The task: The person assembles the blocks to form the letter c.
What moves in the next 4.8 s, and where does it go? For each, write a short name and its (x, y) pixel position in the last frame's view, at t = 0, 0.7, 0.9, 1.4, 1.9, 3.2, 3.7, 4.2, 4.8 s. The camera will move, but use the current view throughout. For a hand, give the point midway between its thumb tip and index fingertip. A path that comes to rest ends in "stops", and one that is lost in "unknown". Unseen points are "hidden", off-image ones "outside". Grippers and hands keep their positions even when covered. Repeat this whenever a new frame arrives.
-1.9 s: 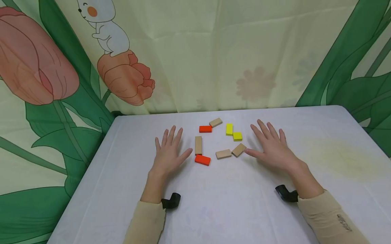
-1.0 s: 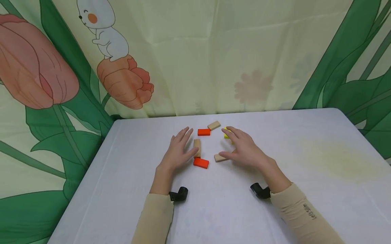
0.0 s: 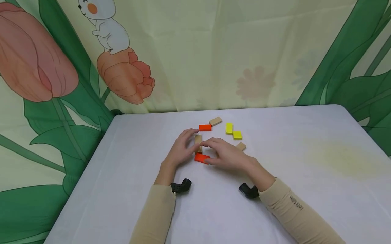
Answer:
right hand: (204, 155) (204, 160) (205, 160) (206, 162) (206, 162) (211, 161) stops

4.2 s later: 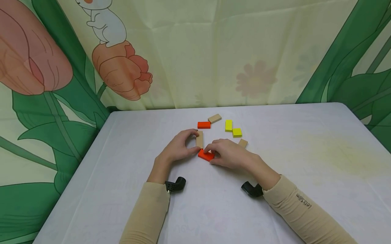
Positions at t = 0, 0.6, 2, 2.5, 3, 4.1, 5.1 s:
right hand: (210, 159) (209, 160) (209, 161) (210, 158) (215, 148) (221, 148) (227, 153)

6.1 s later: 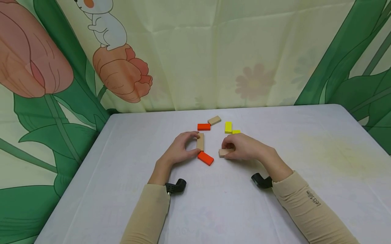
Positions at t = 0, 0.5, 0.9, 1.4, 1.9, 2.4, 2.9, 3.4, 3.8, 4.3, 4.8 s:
plain wooden block: (226, 153) (224, 154) (223, 154) (223, 156) (225, 158) (223, 162) (221, 164) stops
right hand: (227, 155) (226, 155) (224, 156) (225, 159) (227, 160) (225, 164) (223, 167) stops

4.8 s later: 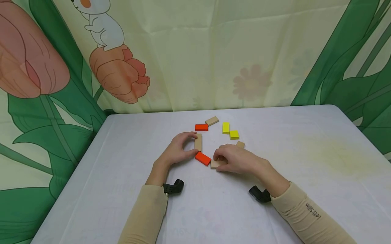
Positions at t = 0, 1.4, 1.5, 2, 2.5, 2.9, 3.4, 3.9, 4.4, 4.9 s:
right hand: (218, 167) (221, 166) (221, 165) (228, 154) (232, 149) (234, 149) (235, 150) stops

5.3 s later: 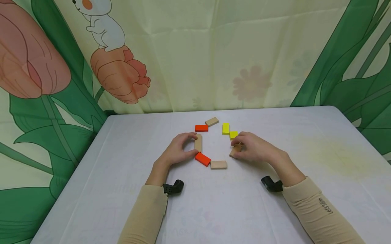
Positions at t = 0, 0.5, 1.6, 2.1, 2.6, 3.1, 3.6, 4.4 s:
plain wooden block: (236, 150) (234, 151) (233, 152) (232, 154) (233, 157) stops
right hand: (235, 152) (234, 154) (233, 155) (232, 158) (233, 162) (233, 164) (232, 163) (231, 157)

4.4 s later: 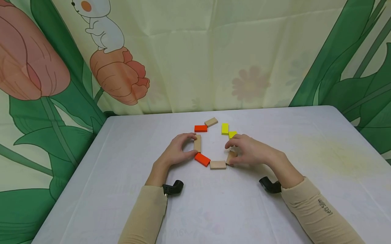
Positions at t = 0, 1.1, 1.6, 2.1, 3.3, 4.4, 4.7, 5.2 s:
small square yellow block: (233, 135) (233, 135) (233, 135) (233, 136) (233, 140) (232, 144) stops
right hand: (230, 157) (236, 136) (238, 135) (238, 136) (239, 140) (237, 145) stops

